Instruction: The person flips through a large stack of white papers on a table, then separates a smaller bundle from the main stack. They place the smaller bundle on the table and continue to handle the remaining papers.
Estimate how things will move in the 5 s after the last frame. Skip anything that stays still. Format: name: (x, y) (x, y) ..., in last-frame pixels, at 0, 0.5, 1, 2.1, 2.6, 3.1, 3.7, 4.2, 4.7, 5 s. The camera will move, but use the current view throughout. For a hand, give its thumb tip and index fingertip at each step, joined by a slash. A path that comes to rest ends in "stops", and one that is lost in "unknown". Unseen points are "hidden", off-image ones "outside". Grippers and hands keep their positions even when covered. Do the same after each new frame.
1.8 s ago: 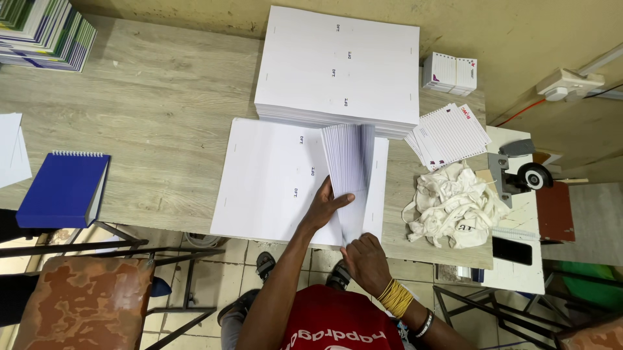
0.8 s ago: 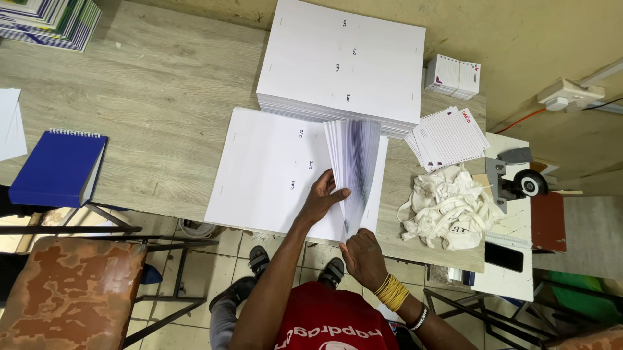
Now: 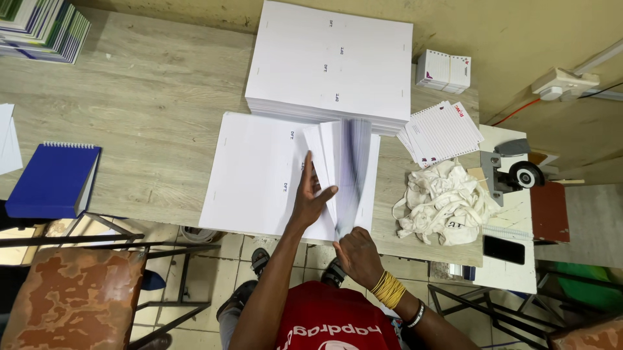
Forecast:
left hand: (338, 191)/(308, 157) (343, 205)/(327, 167) (339, 202)/(324, 167) (340, 202)/(321, 162) (327, 200)/(336, 169) (334, 190)/(331, 160) (339, 196)/(318, 159) (326, 196)/(330, 165) (338, 199)/(320, 164) (336, 198)/(321, 166)

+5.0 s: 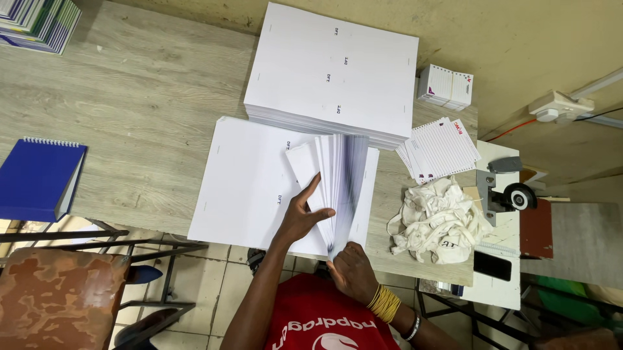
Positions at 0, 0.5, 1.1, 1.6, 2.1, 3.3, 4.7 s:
left hand: (335, 216)/(320, 179) (328, 214)/(335, 188) (318, 209)/(327, 186) (318, 212)/(335, 197) (316, 212)/(335, 196) (342, 222)/(333, 198) (324, 211)/(331, 187)
right hand: (329, 266)/(339, 275) (328, 266)/(339, 276) (357, 251)/(358, 277) (330, 266)/(338, 274) (331, 265)/(341, 276) stops

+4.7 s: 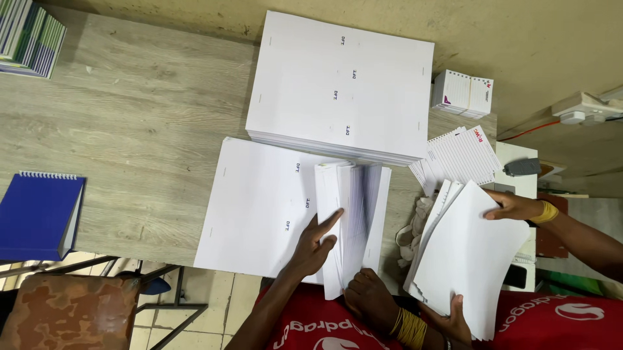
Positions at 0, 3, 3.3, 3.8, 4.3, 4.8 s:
left hand: (334, 243)/(342, 216) (349, 246)/(336, 208) (348, 247)/(333, 208) (344, 242)/(328, 208) (353, 251)/(332, 206) (348, 244)/(330, 206)

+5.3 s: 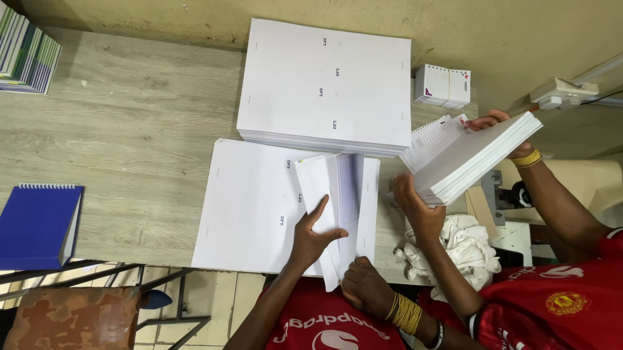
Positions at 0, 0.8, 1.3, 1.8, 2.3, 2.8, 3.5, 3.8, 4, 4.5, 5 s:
left hand: (348, 238)/(327, 201) (341, 229)/(326, 200) (331, 226)/(338, 212) (348, 235)/(334, 206) (344, 233)/(328, 207) (332, 232)/(329, 204) (340, 236)/(322, 204) (338, 233)/(322, 203) (327, 233)/(333, 207) (340, 232)/(320, 199) (336, 230)/(318, 199)
right hand: (341, 288)/(353, 296) (341, 287)/(355, 296) (351, 278)/(362, 294) (346, 286)/(352, 294) stops

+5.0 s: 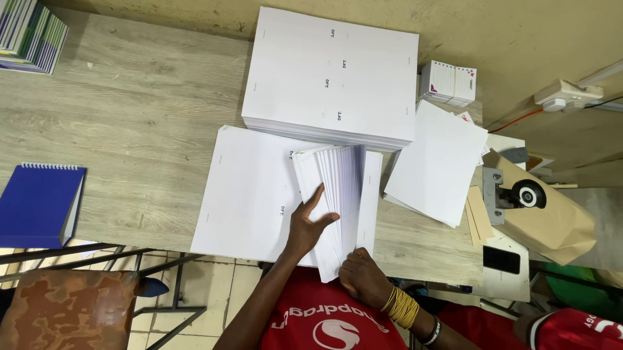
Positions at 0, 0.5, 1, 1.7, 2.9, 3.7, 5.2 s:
left hand: (339, 220)/(321, 190) (346, 223)/(328, 193) (342, 223)/(327, 194) (328, 217)/(341, 202) (336, 218)/(327, 193) (341, 223)/(325, 196) (336, 219)/(339, 204)

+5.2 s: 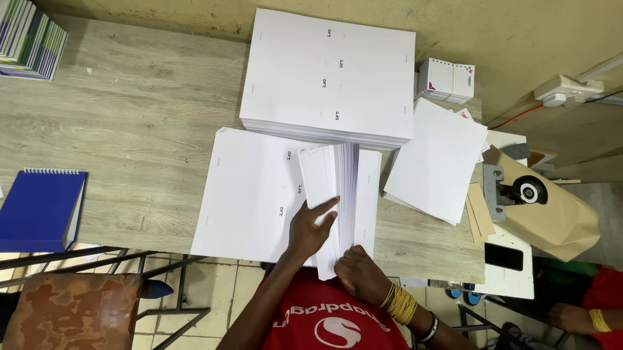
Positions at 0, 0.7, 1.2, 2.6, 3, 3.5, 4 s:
left hand: (335, 219)/(338, 204) (328, 214)/(336, 201) (341, 219)/(328, 196) (339, 225)/(321, 193) (335, 222)/(319, 194) (325, 219)/(327, 196) (335, 225)/(320, 198)

